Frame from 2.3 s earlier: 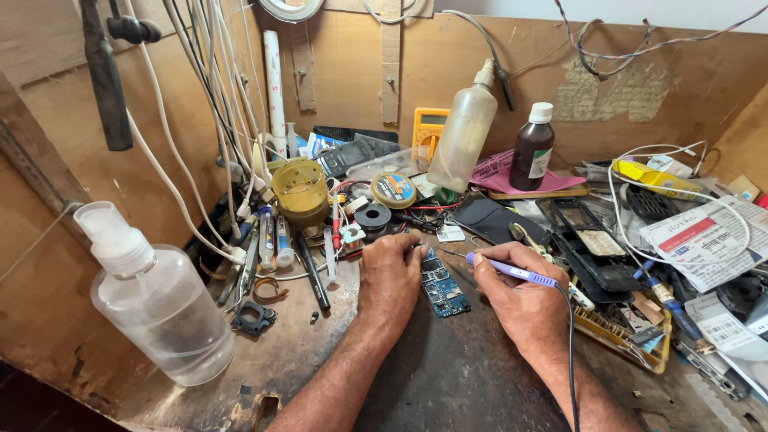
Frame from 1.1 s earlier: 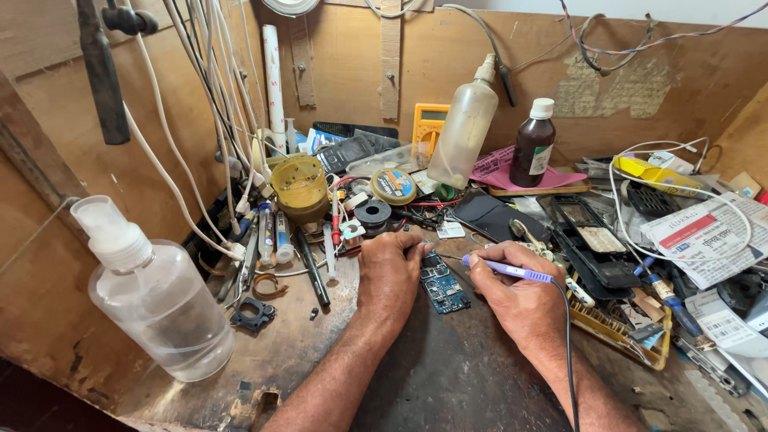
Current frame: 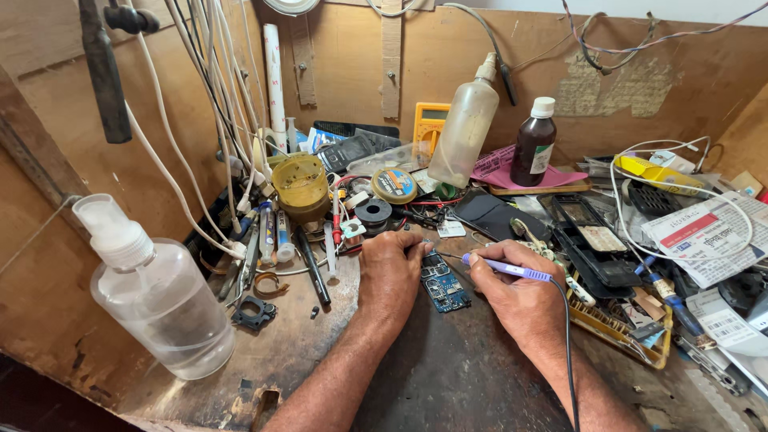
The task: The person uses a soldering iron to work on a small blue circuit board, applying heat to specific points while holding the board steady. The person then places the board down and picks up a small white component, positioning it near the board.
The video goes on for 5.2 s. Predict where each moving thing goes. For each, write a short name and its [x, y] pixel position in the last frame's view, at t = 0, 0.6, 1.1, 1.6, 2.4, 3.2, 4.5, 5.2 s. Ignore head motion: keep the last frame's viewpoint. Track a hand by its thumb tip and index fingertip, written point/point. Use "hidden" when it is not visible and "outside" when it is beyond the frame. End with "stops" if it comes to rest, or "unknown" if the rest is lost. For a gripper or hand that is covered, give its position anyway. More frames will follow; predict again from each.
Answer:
purple soldering iron: [503, 266] [503, 268] [503, 267] [504, 266] [503, 266] [513, 262] [517, 257] hidden
left hand: [431, 242]/[425, 238] [429, 242]/[425, 236] [429, 243]/[425, 238] [428, 243]/[425, 237] [428, 243]/[425, 237] [427, 245]/[425, 237] [399, 217]/[401, 226] [394, 223]/[386, 223]
right hand: [472, 259]/[475, 262] [471, 260]/[475, 262] [472, 260]/[474, 261] [473, 259]/[475, 261] [471, 259]/[473, 260] [480, 253]/[481, 252] [487, 243]/[495, 241] outside

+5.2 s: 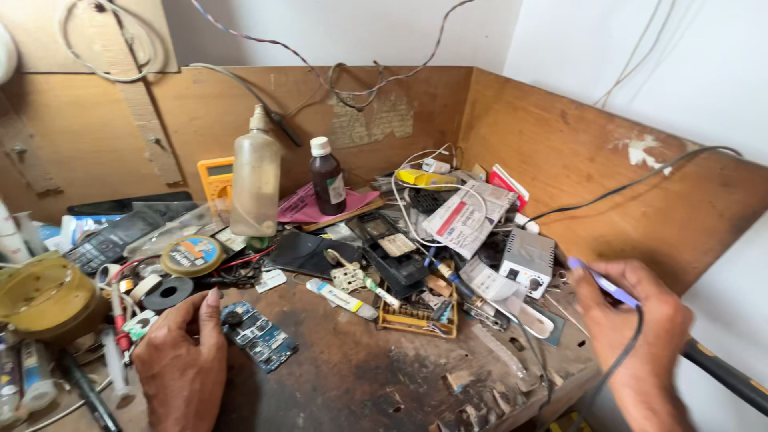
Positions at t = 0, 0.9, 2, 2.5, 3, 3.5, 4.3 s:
purple soldering iron: [604, 283] [566, 301] [530, 312] stops
small blue circuit board: [257, 336] [257, 336] [257, 336] [257, 336] [261, 334] [280, 333] [267, 324]
left hand: [213, 293]/[206, 295] [221, 300]/[213, 299] [229, 301]/[224, 295] [214, 304]/[213, 292] [213, 296]/[212, 295] [219, 303]/[215, 298] [269, 312]/[255, 291]
right hand: [574, 270]/[586, 264] [569, 300]/[572, 282] [559, 282]/[543, 278] [362, 334]/[363, 300] [275, 349]/[287, 305] [286, 343]/[309, 317] [289, 299]/[296, 291]

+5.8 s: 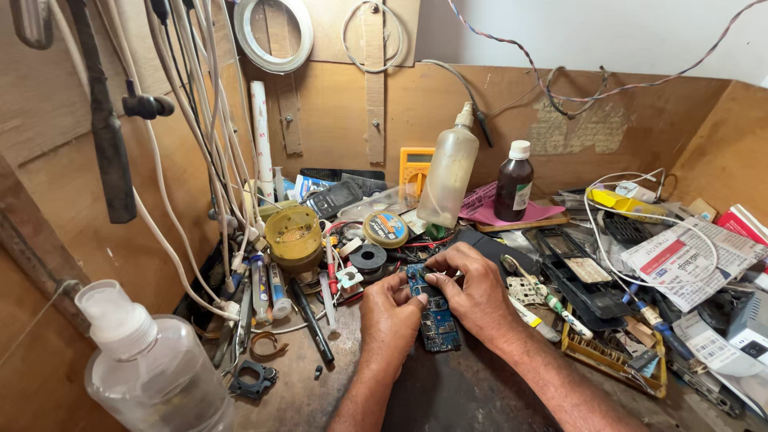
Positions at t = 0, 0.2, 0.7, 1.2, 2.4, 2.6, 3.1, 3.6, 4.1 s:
small blue circuit board: [433, 308] [433, 308] [430, 302] [424, 303] [410, 299] [413, 300] [418, 299] [424, 300] [425, 299]
left hand: [425, 297]/[417, 274] [425, 297]/[416, 272] [421, 291]/[408, 265] [416, 295]/[395, 271] [406, 296]/[389, 267] [410, 296]/[392, 269] stops
right hand: [431, 276]/[431, 266] [430, 277]/[430, 267] [460, 280]/[460, 272] [571, 258]/[567, 262] [466, 346]/[475, 339] [488, 314]/[493, 305] [458, 282]/[452, 266] [471, 284]/[465, 278] [470, 278]/[466, 271]

